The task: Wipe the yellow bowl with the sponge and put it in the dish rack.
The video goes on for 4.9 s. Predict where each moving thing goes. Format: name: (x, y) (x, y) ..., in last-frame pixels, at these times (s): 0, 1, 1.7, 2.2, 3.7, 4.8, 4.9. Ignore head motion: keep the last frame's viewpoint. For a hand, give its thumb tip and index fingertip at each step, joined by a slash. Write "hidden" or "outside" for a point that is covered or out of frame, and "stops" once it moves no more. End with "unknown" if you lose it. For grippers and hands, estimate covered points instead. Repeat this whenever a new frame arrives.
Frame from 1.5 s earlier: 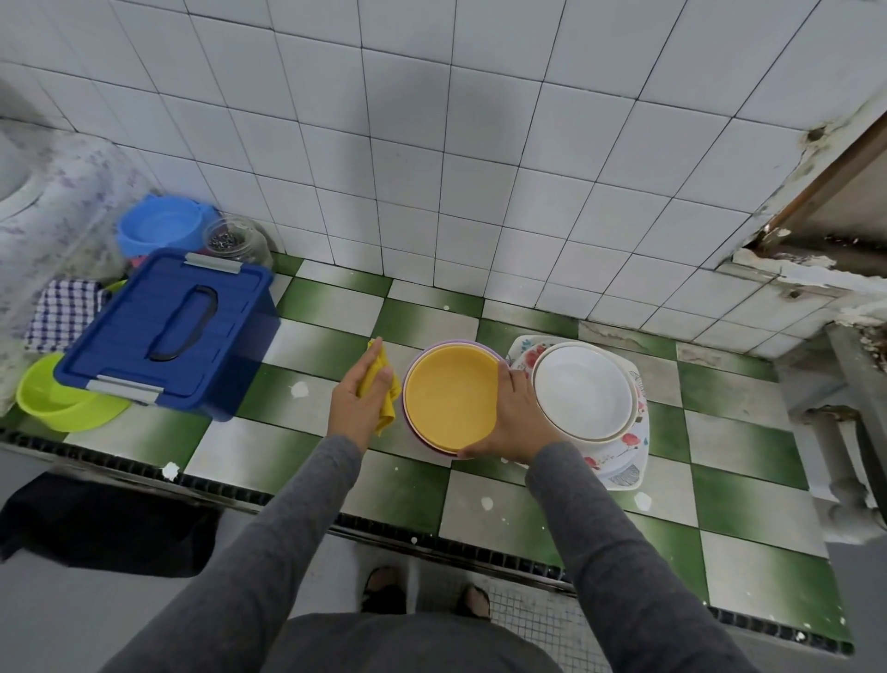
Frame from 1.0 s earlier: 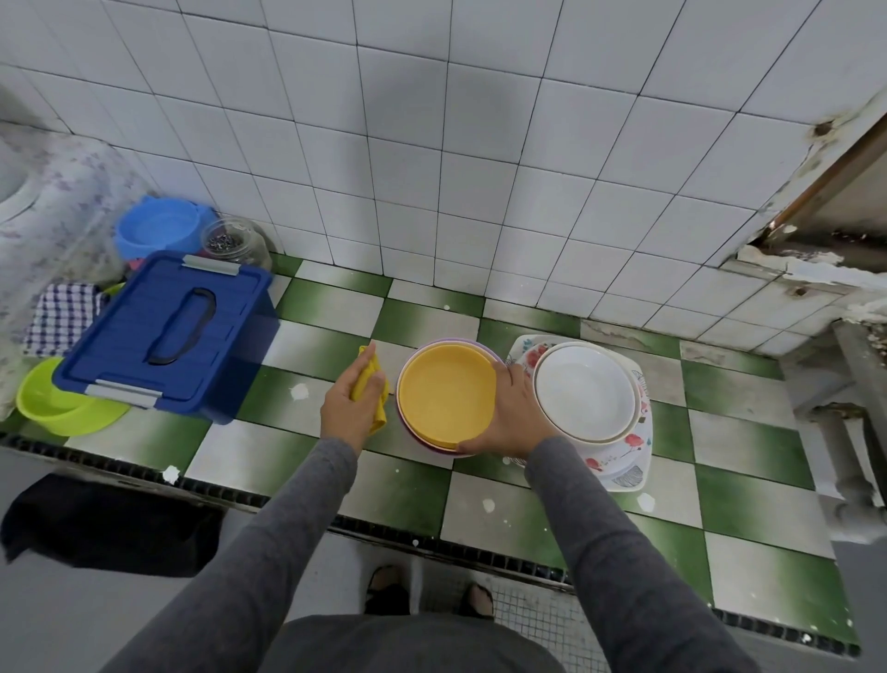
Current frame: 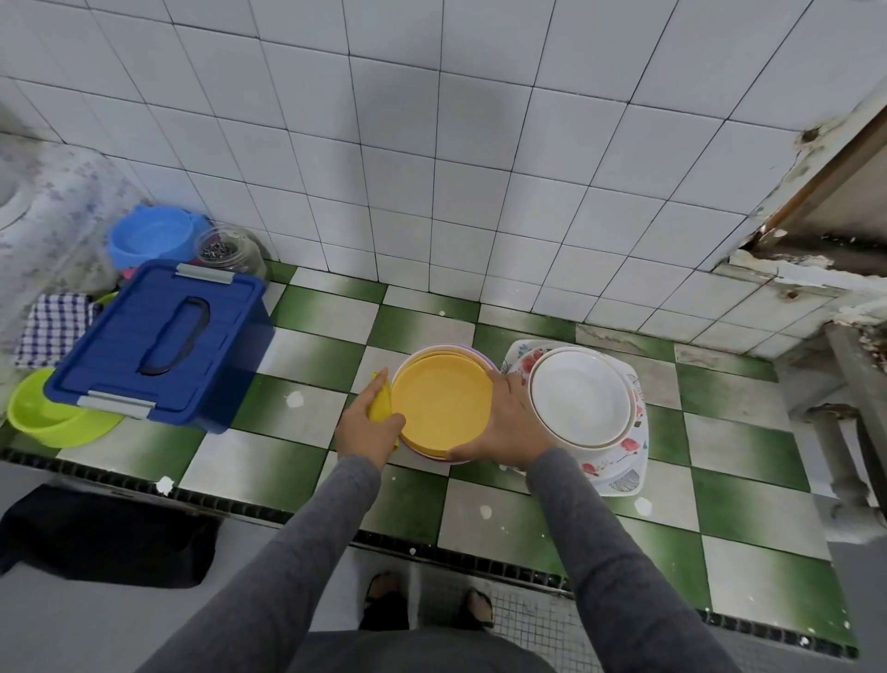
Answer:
yellow sponge cloth: (381, 405) (369, 372) (390, 375) (375, 382) (376, 365) (468, 325) (479, 328)
yellow plastic bowl: (443, 400) (446, 385) (476, 384) (505, 381) (502, 364) (453, 343) (453, 347)
left hand: (400, 415)/(380, 369) (395, 386)/(359, 336) (411, 381)/(382, 332) (398, 383)/(369, 339) (396, 363)/(369, 322) (481, 330)/(451, 291) (489, 346)/(463, 302)
right hand: (444, 453)/(483, 369) (471, 405)/(487, 366) (500, 407)/(517, 364) (527, 396)/(541, 354) (487, 402)/(489, 347) (513, 320)/(500, 291) (513, 323)/(500, 294)

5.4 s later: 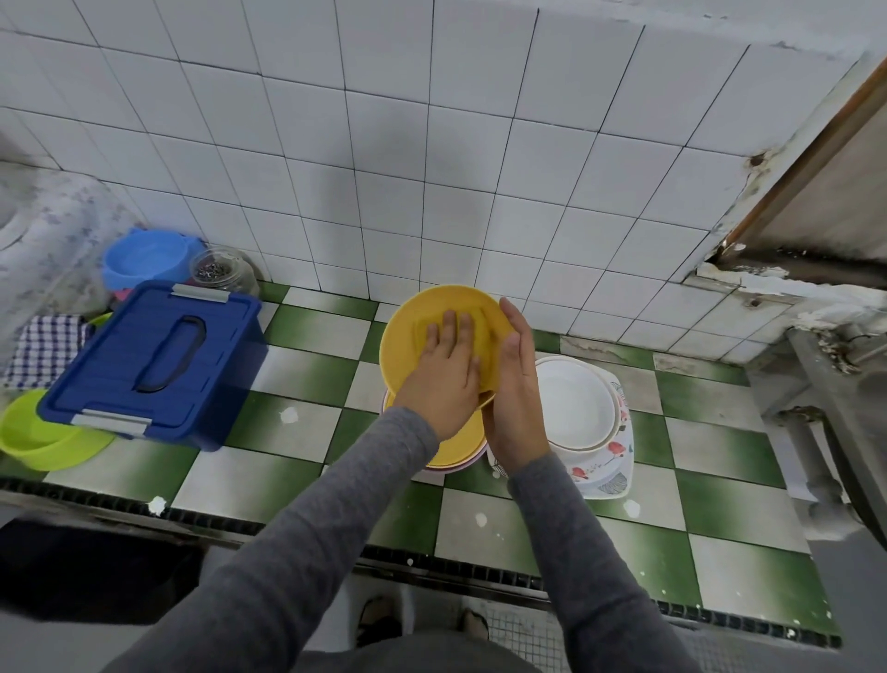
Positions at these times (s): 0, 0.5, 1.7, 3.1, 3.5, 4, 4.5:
yellow sponge cloth: (455, 337) (469, 371) (445, 269) (462, 338) (455, 308) (485, 344) (481, 314)
yellow plastic bowl: (443, 347) (466, 339) (449, 324) (465, 308) (479, 303) (474, 310) (497, 332)
left hand: (478, 355)/(463, 312) (475, 387)/(489, 371) (453, 289)/(432, 248) (457, 346)/(461, 313) (461, 328)/(459, 283) (505, 370)/(492, 329) (492, 329)/(501, 282)
right hand: (507, 326)/(495, 298) (527, 310)/(508, 284) (503, 294)/(487, 272) (523, 276)/(499, 256) (540, 271)/(521, 249) (537, 271)/(513, 256) (548, 278)/(515, 273)

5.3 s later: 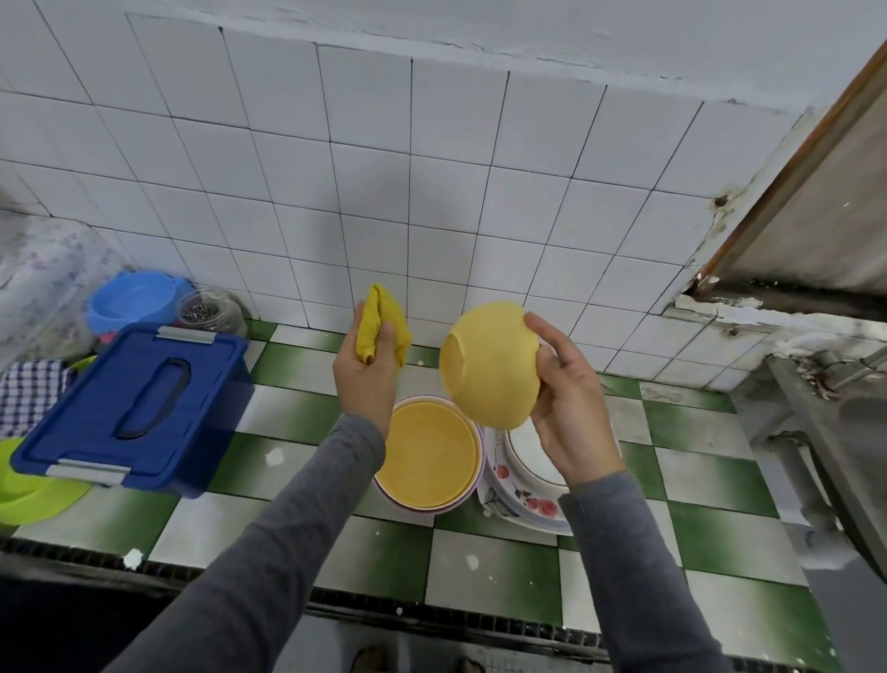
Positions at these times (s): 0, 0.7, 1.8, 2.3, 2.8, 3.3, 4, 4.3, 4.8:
yellow sponge cloth: (381, 323) (462, 290) (454, 260) (474, 266) (418, 265) (459, 266) (434, 282) (441, 292) (444, 312)
yellow plastic bowl: (492, 364) (480, 347) (500, 271) (479, 335) (486, 308) (494, 281) (490, 331) (498, 337) (479, 368)
left hand: (386, 323)/(361, 305) (473, 313)/(470, 271) (466, 303)/(477, 243) (463, 291)/(477, 247) (398, 271)/(417, 236) (463, 297)/(459, 249) (419, 282)/(435, 251) (431, 296)/(444, 258) (442, 315)/(449, 286)
right hand: (541, 348)/(527, 321) (509, 319)/(496, 287) (540, 272)/(552, 247) (513, 288)/(498, 259) (563, 293)/(554, 265) (521, 281)/(529, 252) (562, 315)/(555, 292) (572, 325)/(563, 300) (489, 356)/(548, 311)

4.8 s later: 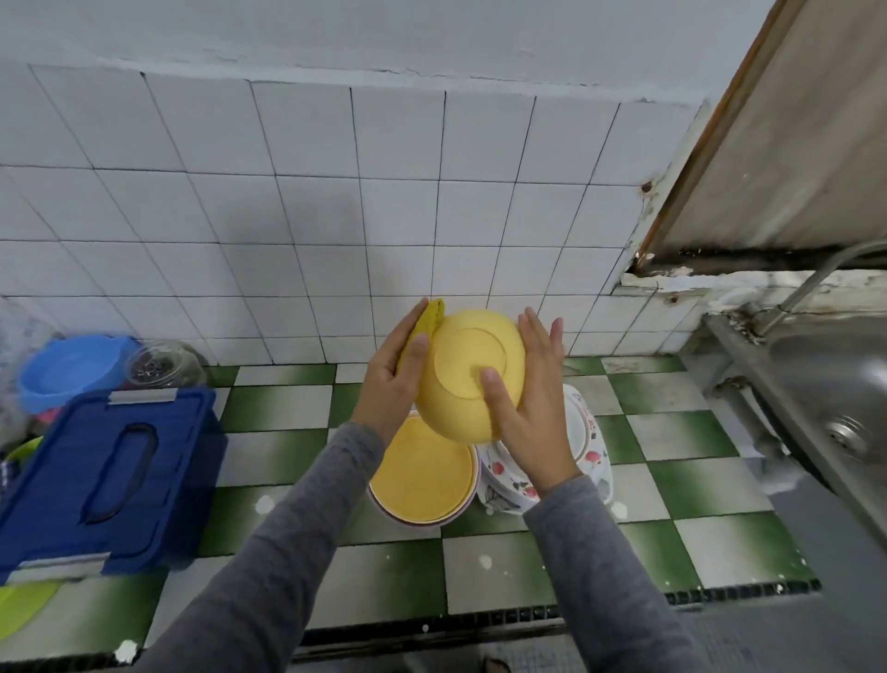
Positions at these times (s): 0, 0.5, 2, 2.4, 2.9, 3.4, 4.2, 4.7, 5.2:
yellow sponge cloth: (425, 327) (557, 365) outside outside outside outside outside outside outside
yellow plastic bowl: (471, 375) (602, 432) outside outside outside outside outside outside hidden
left hand: (426, 331)/(425, 302) (560, 365)/(570, 335) outside outside outside outside outside outside outside
right hand: (481, 362)/(524, 311) (570, 479)/(643, 385) outside outside outside outside outside outside outside

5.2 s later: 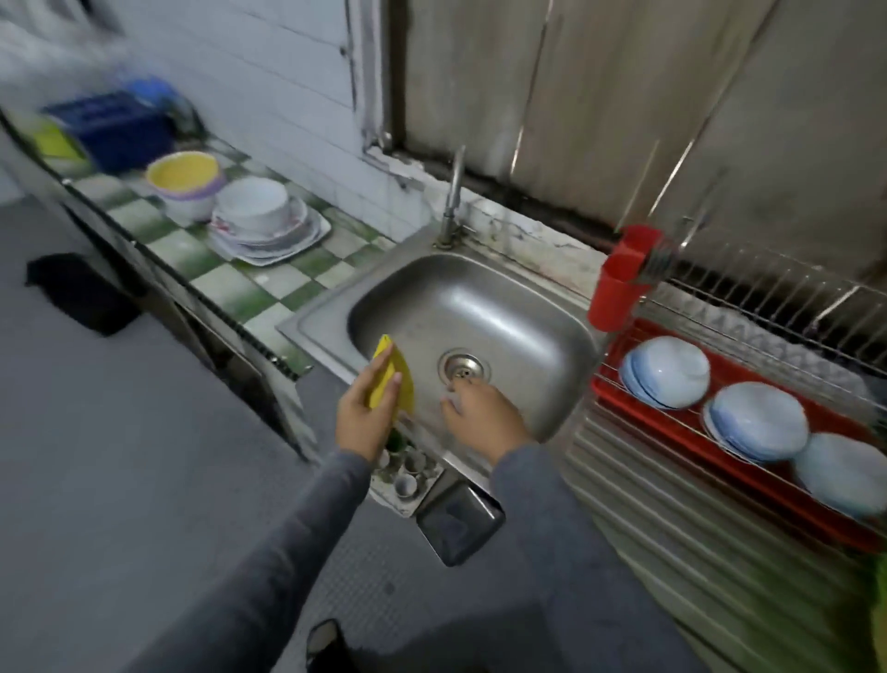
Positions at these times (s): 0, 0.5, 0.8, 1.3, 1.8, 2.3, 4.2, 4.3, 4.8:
yellow sponge cloth: (391, 375) (168, 317) (115, 276) (86, 187) (85, 150) (104, 130) (138, 117) stops
left hand: (399, 378)/(388, 344) (179, 319)/(164, 289) (125, 276)/(110, 249) (92, 188)/(79, 165) (92, 151)/(86, 132) (109, 129)/(113, 117) (141, 117)/(146, 104) stops
right hand: (445, 395)/(453, 396) (239, 337)/(258, 345) (185, 295)/(205, 303) (155, 215)/(169, 225) (163, 187)/(176, 191) (179, 178)/(199, 177) (201, 175)/(218, 166) (203, 174)/(217, 163) (195, 165)/(207, 150)

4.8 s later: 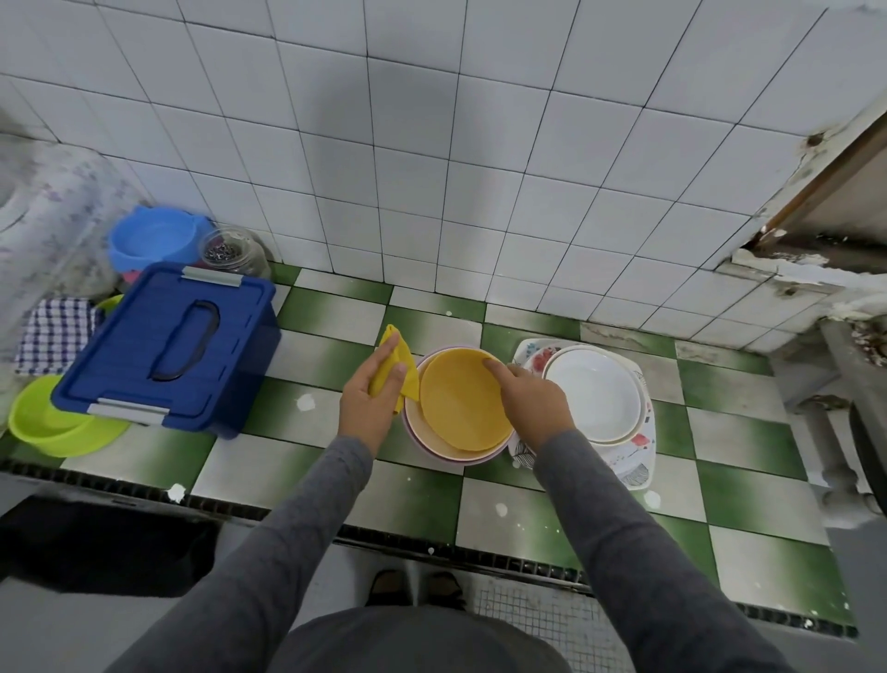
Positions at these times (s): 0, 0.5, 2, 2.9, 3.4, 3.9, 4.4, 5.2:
yellow sponge cloth: (398, 366) (392, 367) (385, 362) (421, 354) (498, 326) (528, 342) (478, 307) (466, 269)
yellow plastic bowl: (464, 400) (461, 404) (474, 381) (499, 372) (490, 342) (508, 321) (511, 313) (493, 304)
left hand: (402, 362)/(392, 332) (395, 361)/(384, 332) (390, 357)/(382, 327) (423, 345)/(421, 313) (507, 357)/(484, 310) (533, 356)/(550, 329) (465, 335)/(493, 282) (485, 308)/(478, 242)
right hand: (500, 389)/(489, 350) (480, 391)/(470, 364) (478, 387)/(465, 354) (542, 337)/(534, 312) (556, 317)/(540, 293) (573, 293)/(553, 269) (571, 292)/(552, 265) (561, 270)/(543, 245)

